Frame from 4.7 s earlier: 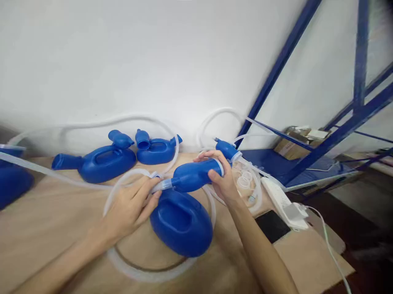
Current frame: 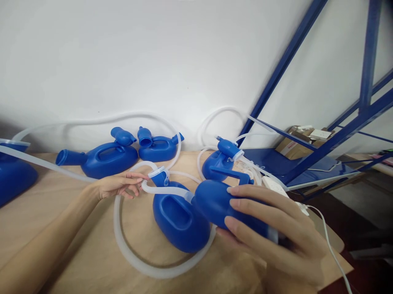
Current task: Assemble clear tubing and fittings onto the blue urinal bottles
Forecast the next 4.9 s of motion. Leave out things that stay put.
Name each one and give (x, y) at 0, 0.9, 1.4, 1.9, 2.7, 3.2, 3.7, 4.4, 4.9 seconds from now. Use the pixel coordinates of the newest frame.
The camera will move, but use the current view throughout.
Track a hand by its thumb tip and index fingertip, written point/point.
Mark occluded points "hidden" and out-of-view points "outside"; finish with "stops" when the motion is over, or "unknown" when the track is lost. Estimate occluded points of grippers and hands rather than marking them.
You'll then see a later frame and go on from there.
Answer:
blue funnel cup with handle: (228, 208) (226, 198) (201, 211) (196, 199) (202, 201) (197, 195) (196, 191) (193, 194) (190, 192)
metal wire hose clamp: (141, 185) (146, 189) (159, 200) (162, 190) (164, 187) (163, 196) (165, 191) (161, 189) (158, 193)
left hand: (145, 180)/(150, 178) (147, 189)/(154, 185) (161, 205)/(168, 193) (167, 188)/(158, 189) (165, 189)/(157, 205) (165, 202)/(145, 217) (168, 197)/(157, 221) (166, 188)/(155, 208) (160, 203)/(158, 178)
right hand: (230, 218)/(226, 221) (223, 208)/(225, 205) (203, 227)/(202, 241) (200, 214)/(192, 222) (201, 214)/(199, 226) (203, 214)/(199, 213) (196, 207)/(202, 197) (194, 209)/(198, 209) (192, 210)/(196, 200)

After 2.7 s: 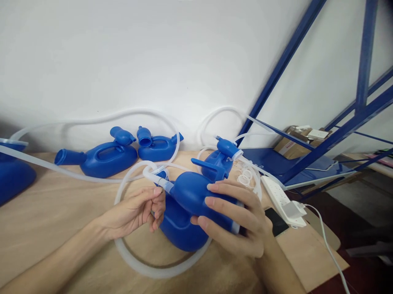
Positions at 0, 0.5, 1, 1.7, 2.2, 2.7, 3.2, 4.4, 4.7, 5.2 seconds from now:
blue urinal bottle: (182, 227) (182, 227) (182, 227) (182, 227) (182, 227) (182, 227) (175, 220) (176, 216) stops
blue funnel cup with handle: (201, 200) (197, 194) (195, 190) (192, 193) (189, 191) (166, 176) (174, 169) (153, 163) (149, 163) (153, 174)
clear corrugated tube: (158, 273) (158, 274) (158, 275) (156, 275) (156, 274) (156, 274) (162, 293) outside stops
metal wire hose clamp: (164, 186) (162, 195) (165, 190) (161, 188) (157, 192) (128, 196) (145, 184) (121, 173) (117, 171) (122, 176)
left hand: (165, 188)/(157, 204) (165, 201)/(145, 216) (168, 197)/(157, 220) (165, 188)/(155, 207) (160, 202)/(158, 178) (152, 199)/(151, 162) (167, 185)/(156, 194) unknown
right hand: (200, 213)/(199, 224) (202, 212)/(198, 212) (195, 206)/(202, 196) (194, 208)/(197, 208) (191, 209)/(195, 199) (184, 225)/(199, 156) (174, 228)/(181, 203) (248, 187)/(249, 176) (243, 184)/(245, 180) (242, 181)/(240, 178)

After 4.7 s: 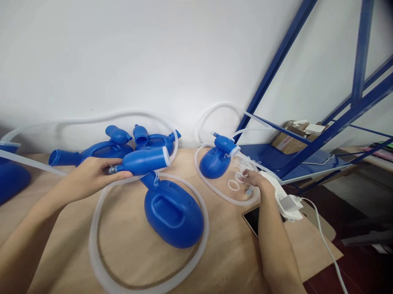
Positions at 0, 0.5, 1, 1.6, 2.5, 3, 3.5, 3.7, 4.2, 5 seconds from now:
blue funnel cup with handle: (145, 161) (149, 173) (150, 172) (152, 172) (169, 189) (165, 210) (165, 190) (170, 190) (170, 198) (175, 199)
clear corrugated tube: (144, 292) (145, 292) (145, 291) (146, 288) (148, 285) (153, 282) (147, 283) (149, 280) (152, 274) (151, 279)
metal wire hose clamp: (112, 170) (117, 176) (118, 175) (121, 178) hidden hidden hidden hidden hidden hidden
translucent plastic cap: (241, 176) (237, 176) (235, 175) (245, 155) (197, 184) (198, 214) (196, 188) (196, 183) (196, 189) (202, 196)
left hand: (134, 175)/(128, 172) (134, 178)/(134, 174) (135, 181)/(134, 175) (141, 181)/(143, 160) (160, 203)/(162, 169) (154, 225)/(159, 180) (156, 202)/(158, 164) (162, 202)/(164, 169) (164, 211)/(165, 174) (167, 209)/(170, 176)
right hand: (241, 179)/(243, 175) (240, 177)/(238, 174) (233, 177)/(232, 171) (251, 153)/(249, 154) (201, 174)/(181, 171) (204, 212)/(173, 210) (205, 174)/(197, 144) (187, 173)/(185, 154) (184, 182)/(187, 155) (188, 173)/(186, 158)

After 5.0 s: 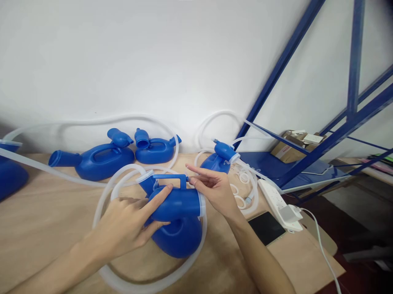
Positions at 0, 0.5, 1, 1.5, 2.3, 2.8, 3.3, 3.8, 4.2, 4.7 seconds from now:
blue funnel cup with handle: (175, 205) (174, 203) (175, 204) (172, 200) (174, 202) (173, 202) (174, 206) (175, 205) (175, 208) (177, 217)
translucent plastic cap: (202, 203) (201, 201) (202, 203) (197, 198) (201, 200) (200, 200) (201, 203) (202, 203) (204, 206) (205, 215)
left hand: (165, 215)/(170, 182) (162, 213)/(169, 181) (163, 214)/(170, 183) (159, 208)/(169, 180) (162, 215)/(170, 183) (163, 215)/(173, 186) (161, 218)/(173, 194) (163, 218)/(173, 194) (159, 217)/(175, 194) (154, 221)/(176, 201)
right hand: (189, 179)/(186, 163) (190, 182)/(184, 170) (190, 181)/(182, 170) (186, 174)/(179, 170) (189, 179)/(187, 182) (184, 179)/(184, 171) (183, 181)/(185, 175) (183, 180)/(187, 180) (191, 186)/(188, 180) (191, 201)/(192, 187)

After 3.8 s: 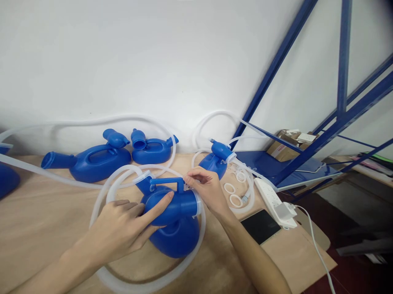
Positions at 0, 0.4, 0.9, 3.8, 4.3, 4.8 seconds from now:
blue urinal bottle: (174, 236) (174, 236) (174, 236) (188, 182) (192, 171) (194, 163)
blue funnel cup with handle: (171, 205) (172, 208) (173, 216) (205, 148) (211, 143) (216, 138)
clear corrugated tube: (146, 289) (146, 289) (146, 288) (105, 249) (132, 204) (146, 181)
metal wire hose clamp: hidden hidden hidden (185, 151) (195, 135) (202, 123)
translucent plastic cap: (198, 203) (200, 205) (202, 214) hidden hidden (231, 150)
left hand: (160, 218)/(170, 194) (155, 217)/(171, 194) (151, 222)/(173, 201) (121, 203)/(132, 167) (136, 188)/(147, 164) (139, 170)/(134, 150)
right hand: (180, 180)/(184, 179) (188, 185)/(185, 179) (188, 200)/(189, 187) (195, 169)/(206, 172) unknown

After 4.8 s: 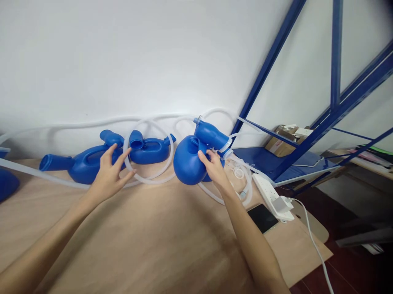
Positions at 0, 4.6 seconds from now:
blue funnel cup with handle: (212, 136) (192, 142)
clear corrugated tube: (144, 180) (167, 148)
metal wire hose clamp: (198, 121) (181, 135)
translucent plastic cap: (227, 146) (203, 146)
blue urinal bottle: (150, 152) (164, 196)
blue funnel cup with handle: (136, 140) (151, 177)
left hand: (136, 169)/(131, 150) (153, 191)/(156, 171)
right hand: (199, 151)/(198, 153) (197, 170)/(198, 166)

